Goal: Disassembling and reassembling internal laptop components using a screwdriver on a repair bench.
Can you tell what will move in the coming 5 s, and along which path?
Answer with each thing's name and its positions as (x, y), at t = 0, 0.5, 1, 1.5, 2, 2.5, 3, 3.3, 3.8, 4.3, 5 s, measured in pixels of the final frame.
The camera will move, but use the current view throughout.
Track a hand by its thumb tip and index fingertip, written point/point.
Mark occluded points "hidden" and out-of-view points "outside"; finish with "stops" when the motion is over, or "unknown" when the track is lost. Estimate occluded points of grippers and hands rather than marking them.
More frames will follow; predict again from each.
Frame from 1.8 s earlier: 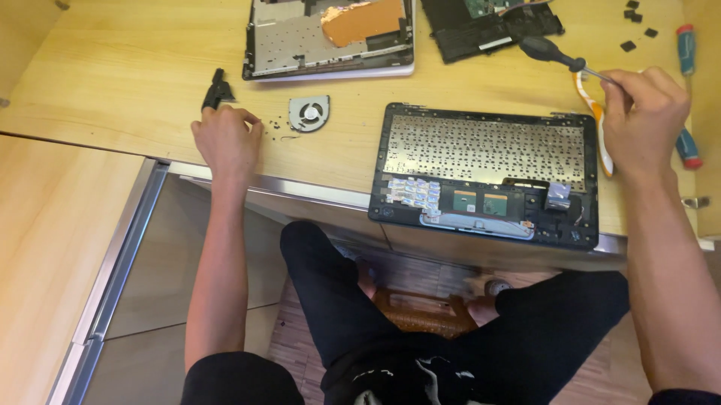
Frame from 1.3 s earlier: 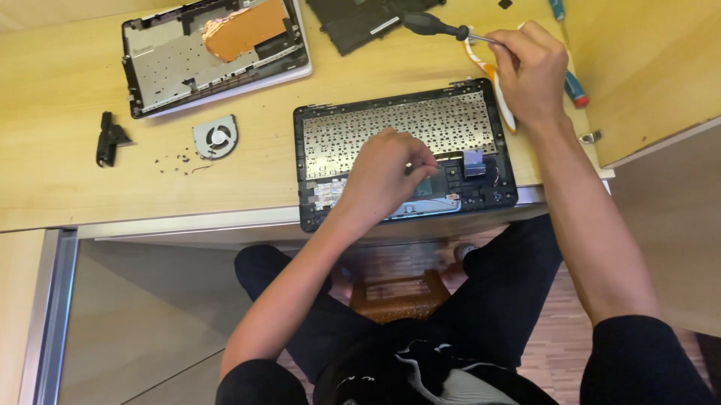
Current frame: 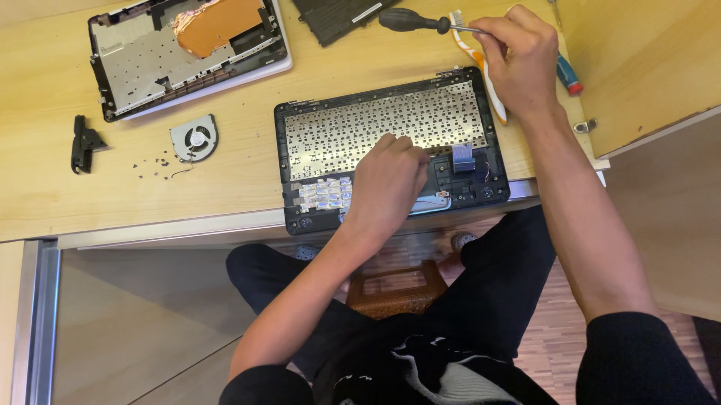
black-handled screwdriver: (451, 26) (549, 5) (535, 116) (515, 117) (476, 104) (455, 106) (457, 100) (461, 105) (466, 100) (436, 116) (527, 22)
left hand: (416, 166)/(422, 171) (423, 169)/(429, 165) (419, 168)/(425, 159) (421, 166)/(425, 156) (422, 142)/(428, 143) (433, 157)/(430, 149) (445, 158)/(431, 153) (445, 158)/(437, 152) (444, 167)/(435, 145) (433, 157)/(436, 154) (375, 231)/(382, 143)
right hand: (479, 28)/(472, 22) (534, 10)/(520, 3) (473, 126)/(463, 145) (459, 129)/(455, 151) (437, 130)/(440, 140) (423, 133)/(433, 143) (425, 142)/(428, 139) (413, 135)/(454, 153) (418, 131)/(439, 135) (420, 136)/(416, 141) (538, 64)/(529, 48)

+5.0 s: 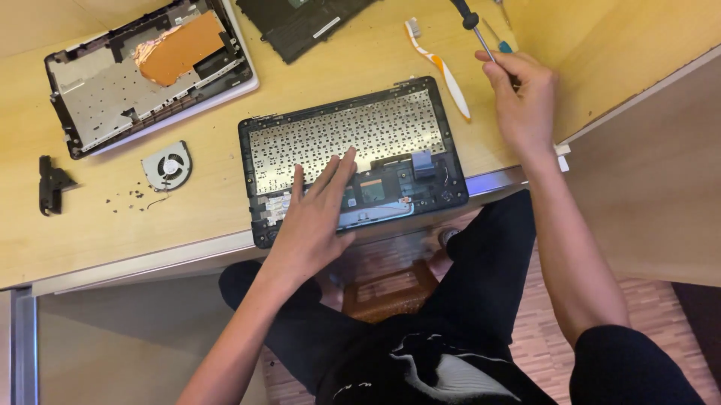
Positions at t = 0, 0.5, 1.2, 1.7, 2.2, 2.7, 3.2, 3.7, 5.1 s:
black-handled screwdriver: (473, 26) (463, 34) (459, 41) (454, 49) (420, 47) (434, 53) (422, 60) (436, 56) (432, 67)
black laptop keyboard chassis: (351, 160) (320, 174) (351, 132) (345, 128) stops
left hand: (356, 239)/(351, 153) (311, 251)/(297, 172) (383, 203)/(354, 123) (395, 192)/(375, 147) (390, 190)/(362, 134) (389, 191)/(365, 140) (388, 191)/(366, 139) (390, 188)/(368, 138) (400, 125)/(399, 122)
right hand: (488, 64)/(479, 50) (492, 72)/(481, 58) (490, 79)/(481, 65) (489, 87)/(479, 72) (403, 100)/(399, 97) (403, 99)/(397, 98) (398, 101)/(394, 101) (404, 98)/(401, 97) (396, 113)/(401, 111)

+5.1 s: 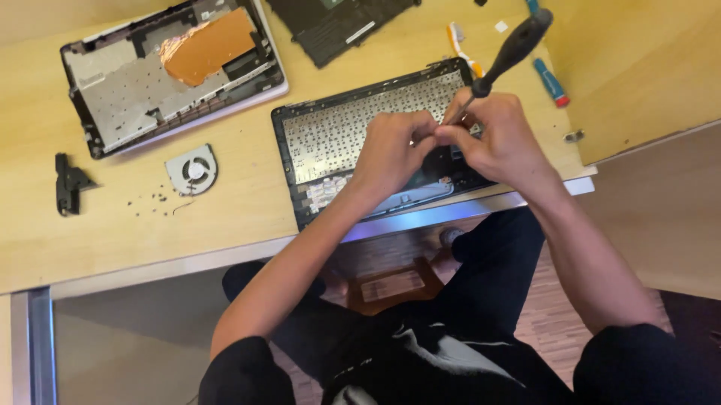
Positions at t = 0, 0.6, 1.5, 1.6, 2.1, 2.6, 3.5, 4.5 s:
black-handled screwdriver: (480, 90) (465, 93) (485, 52) (494, 49) (499, 54) stops
metal plate with copper foil: (175, 83) (175, 83) (175, 83) (175, 83) (175, 83) (175, 83) (183, 75) (164, 68)
left hand: (437, 141)/(436, 139) (442, 138)/(448, 137) (394, 191)/(403, 173) (397, 193)/(402, 175) (397, 197)/(400, 180) (304, 168)/(309, 161) (197, 74)/(166, 46) (159, 50)/(158, 14)
right hand: (436, 131)/(442, 130) (431, 124)/(448, 138) (504, 92)/(505, 95) (509, 90)/(510, 91) (522, 98)/(518, 86) (526, 101)/(521, 90) (505, 103)/(495, 102) (506, 99)/(499, 96)

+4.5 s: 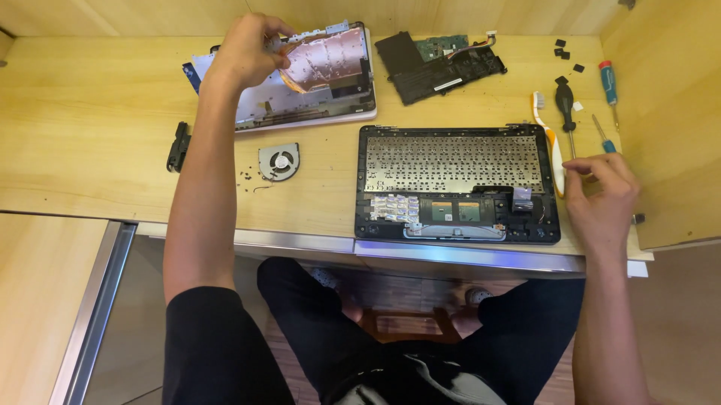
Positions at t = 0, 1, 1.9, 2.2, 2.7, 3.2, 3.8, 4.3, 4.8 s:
metal plate with copper foil: (282, 79) (503, 112) (462, 137) (453, 143) (470, 157) (478, 155) (479, 156) (457, 157) (447, 157)
left hand: (284, 64)/(293, 38) (492, 157)/(487, 179) (507, 105)/(512, 105) (491, 107)/(501, 109) (492, 128)/(503, 120) (497, 131)/(503, 120) (527, 165)/(523, 155) (524, 164)/(524, 154) (456, 163)/(470, 124)
right hand: (571, 169)/(564, 164) (551, 191)/(523, 152) (546, 216)/(551, 196) (524, 212)/(526, 194) (528, 180)/(538, 172) (528, 199)/(574, 170) (542, 173)/(584, 152) (528, 179)/(545, 149) (529, 192)/(540, 148)

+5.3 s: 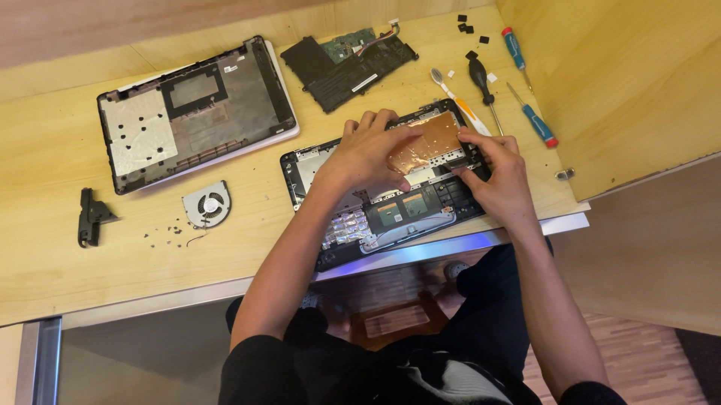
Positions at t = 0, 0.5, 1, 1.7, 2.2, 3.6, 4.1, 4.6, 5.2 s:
left hand: (406, 193)/(419, 132) (419, 190)/(423, 146) (419, 183)/(420, 146) (426, 187)/(416, 145) (428, 189)/(416, 149) (315, 170)/(297, 146) (315, 175)/(300, 157) (314, 171)/(306, 165) (348, 193)/(315, 164)
right hand: (457, 173)/(457, 139) (439, 189)/(451, 145) (445, 121)/(440, 100) (432, 111)/(450, 111) (449, 127)/(434, 128) (307, 160)/(306, 154) (319, 155)/(316, 154) (330, 160)/(322, 165) (482, 119)/(465, 111)

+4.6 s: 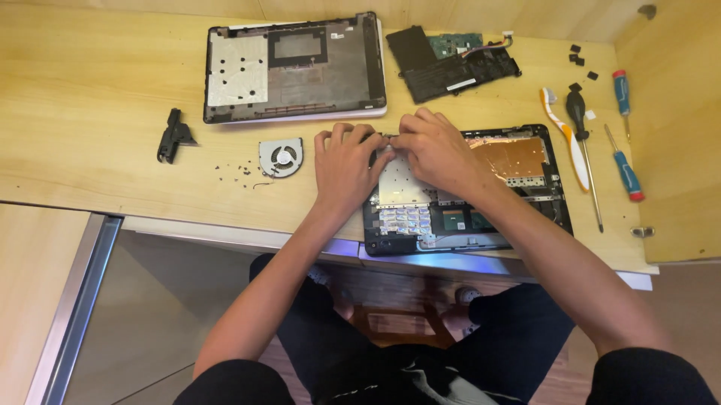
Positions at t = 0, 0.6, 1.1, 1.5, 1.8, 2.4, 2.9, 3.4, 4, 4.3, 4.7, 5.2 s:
black-handled screwdriver: (582, 139) (582, 139) (582, 139) (582, 139) (582, 139) (582, 139) (582, 139) (582, 139) (583, 142) (584, 150) (646, 121) (628, 30)
left hand: (390, 155)/(383, 147) (414, 186)/(391, 149) (444, 201)/(440, 157) (473, 228)/(474, 183) (461, 209)/(468, 189) (456, 210)/(462, 196) (455, 213)/(463, 199) (452, 210)/(460, 202) (448, 208)/(464, 196) (449, 208)/(465, 196) (452, 205)/(463, 195) (451, 196)/(460, 152)
right hand: (408, 149)/(398, 152) (576, 151)/(562, 139) (582, 173)/(590, 155) (594, 170)/(595, 160) (593, 228)/(593, 220) unknown

